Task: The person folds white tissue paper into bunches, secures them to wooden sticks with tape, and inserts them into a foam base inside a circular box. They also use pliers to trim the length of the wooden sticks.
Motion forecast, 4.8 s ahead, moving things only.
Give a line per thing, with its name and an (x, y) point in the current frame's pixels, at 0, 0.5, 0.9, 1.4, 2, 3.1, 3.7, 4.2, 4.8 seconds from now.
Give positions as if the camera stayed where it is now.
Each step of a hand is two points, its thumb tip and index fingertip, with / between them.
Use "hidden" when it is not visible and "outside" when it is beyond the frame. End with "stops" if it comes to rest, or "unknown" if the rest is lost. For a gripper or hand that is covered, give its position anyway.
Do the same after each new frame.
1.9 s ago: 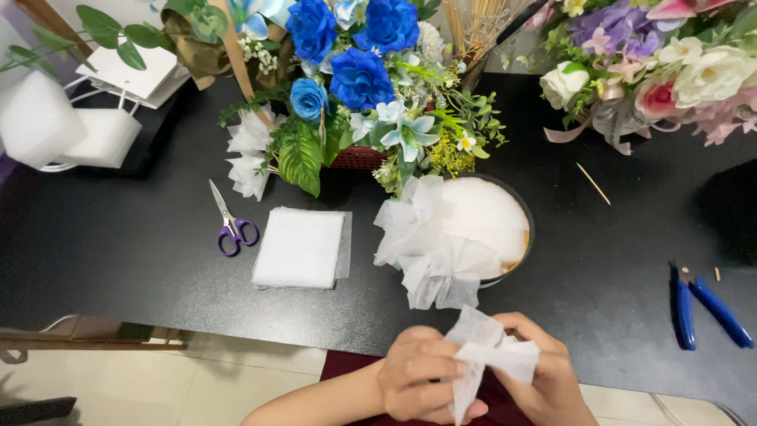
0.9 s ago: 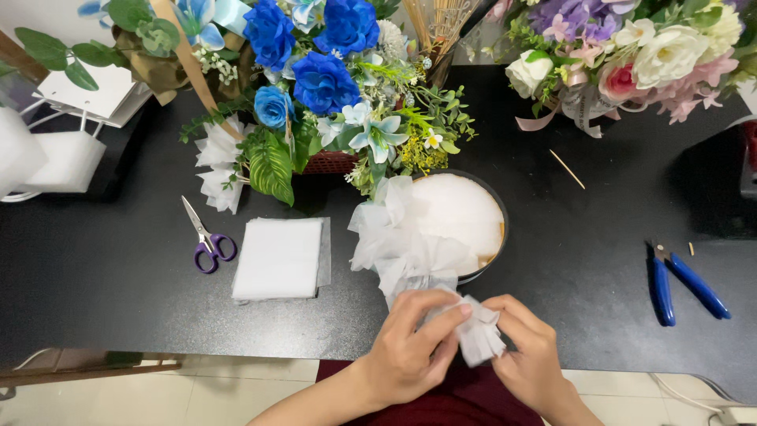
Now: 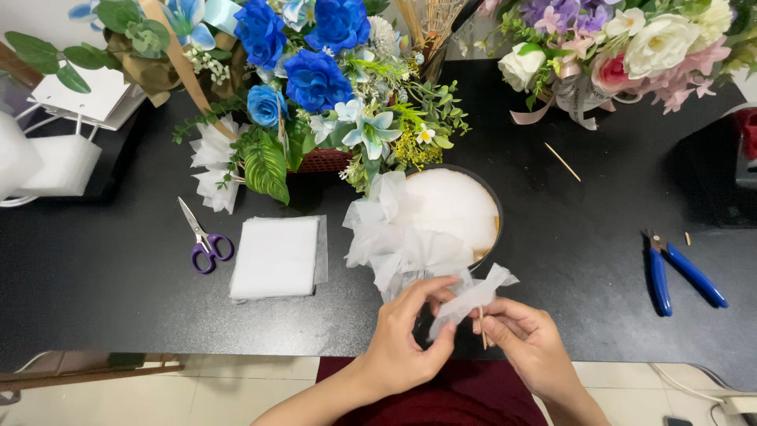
white tissue bunch on a stick: (474, 297) (463, 309) (456, 315) (447, 334) (439, 334) (394, 308) (422, 325) (432, 324) (513, 310)
left hand: (454, 324)/(456, 281) (459, 324)/(454, 313) (445, 330)/(433, 295) (449, 341)/(442, 300) (432, 330)/(433, 331) (380, 313)/(377, 307) (395, 348)/(400, 355) (436, 365)/(427, 361) (449, 369)/(442, 348)
right hand: (483, 321)/(473, 319) (472, 332)/(466, 337) (472, 327)/(471, 335) (466, 325)/(461, 322) (450, 335)/(454, 339) (413, 339)/(410, 346) (430, 345)/(423, 330) (441, 349)/(440, 340) (516, 316)/(520, 305)

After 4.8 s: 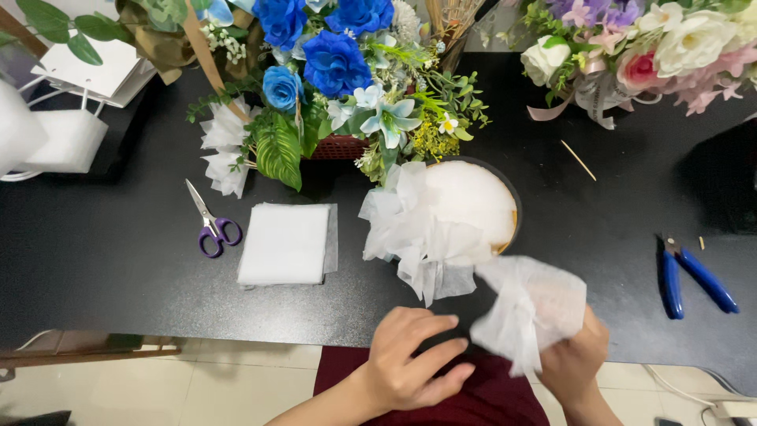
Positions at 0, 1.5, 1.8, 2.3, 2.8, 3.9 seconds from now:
white tissue bunch on a stick: (528, 308) (486, 256) (478, 250) (471, 243) (446, 243) (453, 242)
left hand: (470, 365)/(461, 343) (466, 308)/(448, 268) (464, 308)/(445, 289) (459, 308)/(444, 282) (452, 304)/(443, 275) (446, 303)/(445, 275)
right hand: (530, 314)/(535, 303) (489, 268)/(498, 289) (477, 267)/(493, 284) (488, 281)/(500, 247) (462, 283)/(455, 270) (453, 272)/(461, 279)

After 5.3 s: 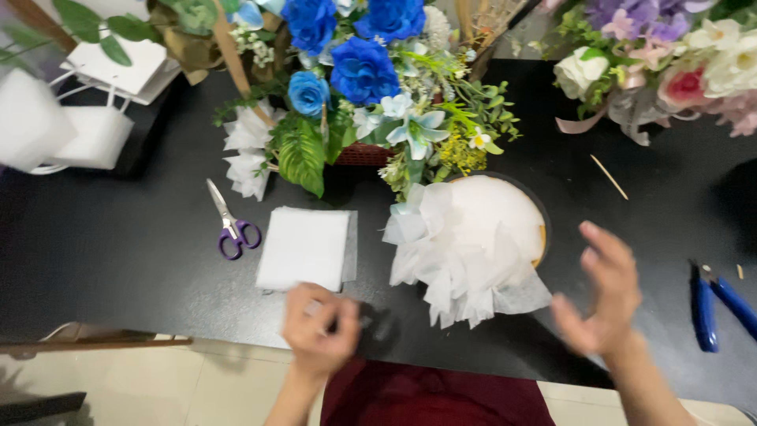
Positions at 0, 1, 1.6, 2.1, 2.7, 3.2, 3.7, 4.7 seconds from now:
white tissue bunch on a stick: (247, 174) (216, 165) (471, 362) (529, 372) (621, 342) (609, 261) (555, 282) (524, 300)
left hand: (348, 297)/(344, 310) (235, 196)/(237, 192) outside/(459, 423) (506, 404)/(529, 405) outside/(525, 410) (512, 328)/(502, 316) (476, 311)/(467, 320) (474, 311)/(463, 320)
right hand: (546, 295)/(563, 252) (531, 322)/(538, 307) (475, 384)/(480, 393) (504, 369)/(508, 351) (586, 345)/(594, 331) (572, 268)/(568, 271) (521, 295)/(535, 301) (518, 294)/(537, 308)

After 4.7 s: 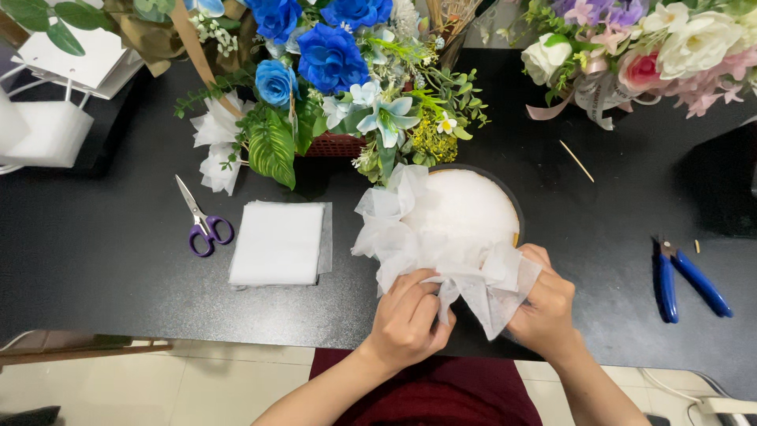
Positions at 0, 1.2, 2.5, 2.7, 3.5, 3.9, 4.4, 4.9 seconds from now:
white tissue bunch on a stick: (493, 284) (470, 278) (468, 271) (467, 267) (469, 269) (472, 264) (471, 286) (471, 286)
left hand: (443, 298)/(433, 306) (447, 288)/(431, 295) (441, 288)/(429, 299) (450, 288)/(431, 293) (439, 302)/(437, 292) (460, 270)/(441, 289) (477, 342)/(484, 321) (414, 312)/(398, 291)
right hand: (487, 279)/(505, 291) (492, 287)/(495, 292) (490, 294)/(476, 296) (495, 308)/(482, 301) (488, 331)/(498, 331) (477, 280)/(482, 279) (520, 287)/(532, 259) (526, 276)/(522, 253)

